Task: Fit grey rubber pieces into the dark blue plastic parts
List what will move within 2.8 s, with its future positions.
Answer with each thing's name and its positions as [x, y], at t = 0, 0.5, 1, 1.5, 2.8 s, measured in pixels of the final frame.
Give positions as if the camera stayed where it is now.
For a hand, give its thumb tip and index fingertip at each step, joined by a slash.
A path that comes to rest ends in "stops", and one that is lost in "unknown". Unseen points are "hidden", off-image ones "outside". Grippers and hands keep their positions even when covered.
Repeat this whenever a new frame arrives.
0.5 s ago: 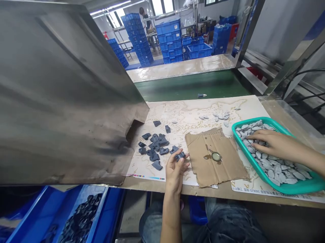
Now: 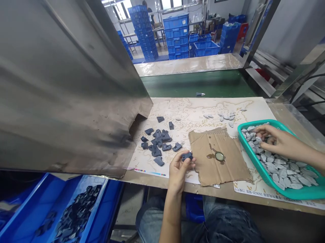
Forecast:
grey rubber piece: hidden [227, 151] [214, 155] [217, 154] [194, 155]
left hand: [192, 157]/[188, 152] [187, 157]/[187, 153] [192, 160]/[190, 156] [191, 157]/[190, 153] [196, 163]/[189, 158]
right hand: [258, 140]/[253, 138] [227, 153]/[220, 147] [215, 158]/[209, 155] [217, 154]/[215, 155] [198, 160]/[197, 162]

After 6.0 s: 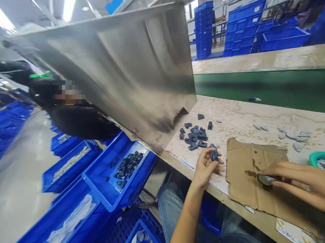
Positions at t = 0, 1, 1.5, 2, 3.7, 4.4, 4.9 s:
dark blue plastic part: [214, 155] [214, 159] [208, 161] [222, 170] hidden [311, 105] [311, 105]
grey rubber piece: [269, 179] [263, 166] [264, 170] [266, 174] hidden [318, 109] [318, 109]
left hand: [222, 161]/[214, 152] [219, 159]/[211, 157] [214, 162]/[209, 157] [231, 167]/[223, 162] [212, 154]/[214, 146] [207, 155]/[207, 150] [219, 157]/[213, 150]
right hand: [266, 182]/[257, 176] [265, 172]/[254, 171] unknown

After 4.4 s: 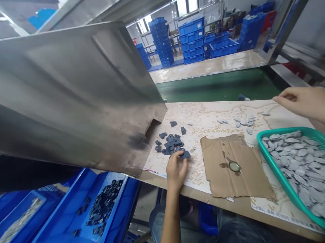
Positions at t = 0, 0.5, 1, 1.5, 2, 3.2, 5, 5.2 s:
dark blue plastic part: [185, 155] [192, 155] [192, 157] [191, 158] [187, 159] [221, 175] [226, 177] [224, 171]
grey rubber piece: hidden hidden [258, 143] [229, 162] [229, 164] [234, 171] hidden [231, 166]
left hand: [184, 158]/[184, 153] [192, 158]/[187, 152] [194, 159]/[188, 151] [194, 160]/[190, 151] [189, 159]/[185, 151] [230, 181]/[218, 172] [226, 177]/[228, 185] [234, 172]/[221, 173]

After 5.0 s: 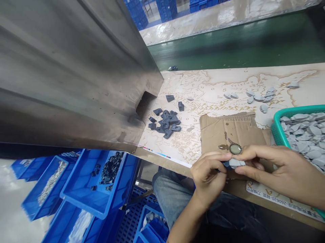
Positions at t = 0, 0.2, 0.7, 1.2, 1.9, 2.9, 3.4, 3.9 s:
dark blue plastic part: [226, 164] [225, 158] [220, 153] [267, 54] [250, 55] stops
grey rubber piece: hidden [237, 155] [234, 149] [278, 52] [258, 55] stops
dark blue plastic part: hidden hidden hidden [167, 132] [191, 137] [187, 139] [184, 142] [191, 150]
grey rubber piece: hidden hidden hidden hidden hidden [224, 151] [235, 150] [230, 152]
left hand: [226, 162]/[228, 173] [239, 161]/[222, 159] [228, 158]/[214, 142] [169, 134]/[166, 130] [191, 139]/[187, 131] [190, 144]/[185, 135] [190, 145]/[185, 134] [193, 150]/[193, 143]

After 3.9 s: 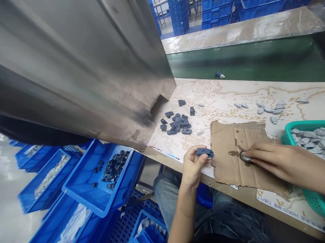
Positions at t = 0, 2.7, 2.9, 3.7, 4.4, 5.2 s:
dark blue plastic part: [205, 153] [286, 77] stops
grey rubber piece: [246, 157] [295, 79] stops
dark blue plastic part: hidden hidden [179, 133] [205, 146] [205, 145] [208, 149]
grey rubber piece: hidden hidden hidden [320, 158] [237, 142] [243, 154]
left hand: [209, 152]/[204, 147] [183, 132]/[179, 120] [184, 136]/[178, 125] [212, 148]/[208, 142] [213, 146]/[209, 142] [215, 152]/[210, 146]

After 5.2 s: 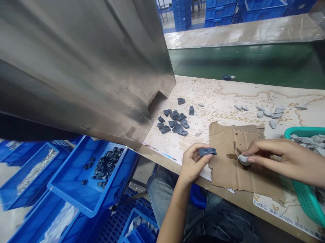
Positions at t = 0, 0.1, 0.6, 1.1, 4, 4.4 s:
dark blue plastic part: [207, 151] [213, 155] [216, 159] [214, 160] [243, 76] [243, 76]
grey rubber piece: [243, 159] [242, 159] [231, 159] [223, 160] [248, 79] [248, 79]
grey rubber piece: hidden hidden hidden hidden [256, 154] [250, 160]
left hand: [214, 155]/[209, 148] [218, 159]/[213, 152] [223, 164]/[219, 159] [225, 165]/[222, 162] [213, 150]/[204, 144] [214, 151]/[206, 145]
right hand: [243, 157]/[242, 162] [244, 158]/[243, 163] [238, 165]/[232, 168] [232, 169]/[227, 171] [250, 159]/[247, 157] [252, 160]/[234, 157]

